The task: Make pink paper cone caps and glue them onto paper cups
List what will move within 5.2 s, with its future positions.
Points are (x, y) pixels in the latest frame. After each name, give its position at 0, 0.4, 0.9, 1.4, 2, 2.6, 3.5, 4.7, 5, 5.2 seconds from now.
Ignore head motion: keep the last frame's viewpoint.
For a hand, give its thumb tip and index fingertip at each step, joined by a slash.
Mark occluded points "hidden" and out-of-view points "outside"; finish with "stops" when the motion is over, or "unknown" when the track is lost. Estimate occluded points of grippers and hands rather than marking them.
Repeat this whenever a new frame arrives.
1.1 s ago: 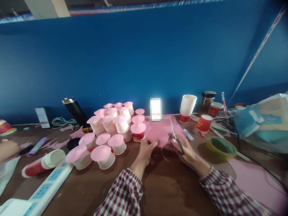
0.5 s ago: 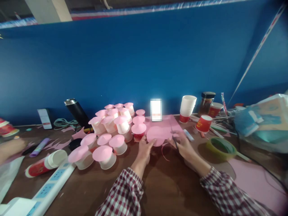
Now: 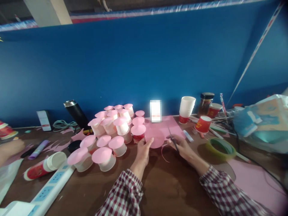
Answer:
right hand: (167, 142)/(167, 139) (167, 142)/(165, 140) (167, 143)/(166, 143) (166, 144)/(165, 144) (166, 144)/(165, 144) (166, 145)/(165, 144) (165, 147)/(164, 145) (165, 147)/(165, 148) (165, 145)/(164, 145) (166, 145)/(165, 144)

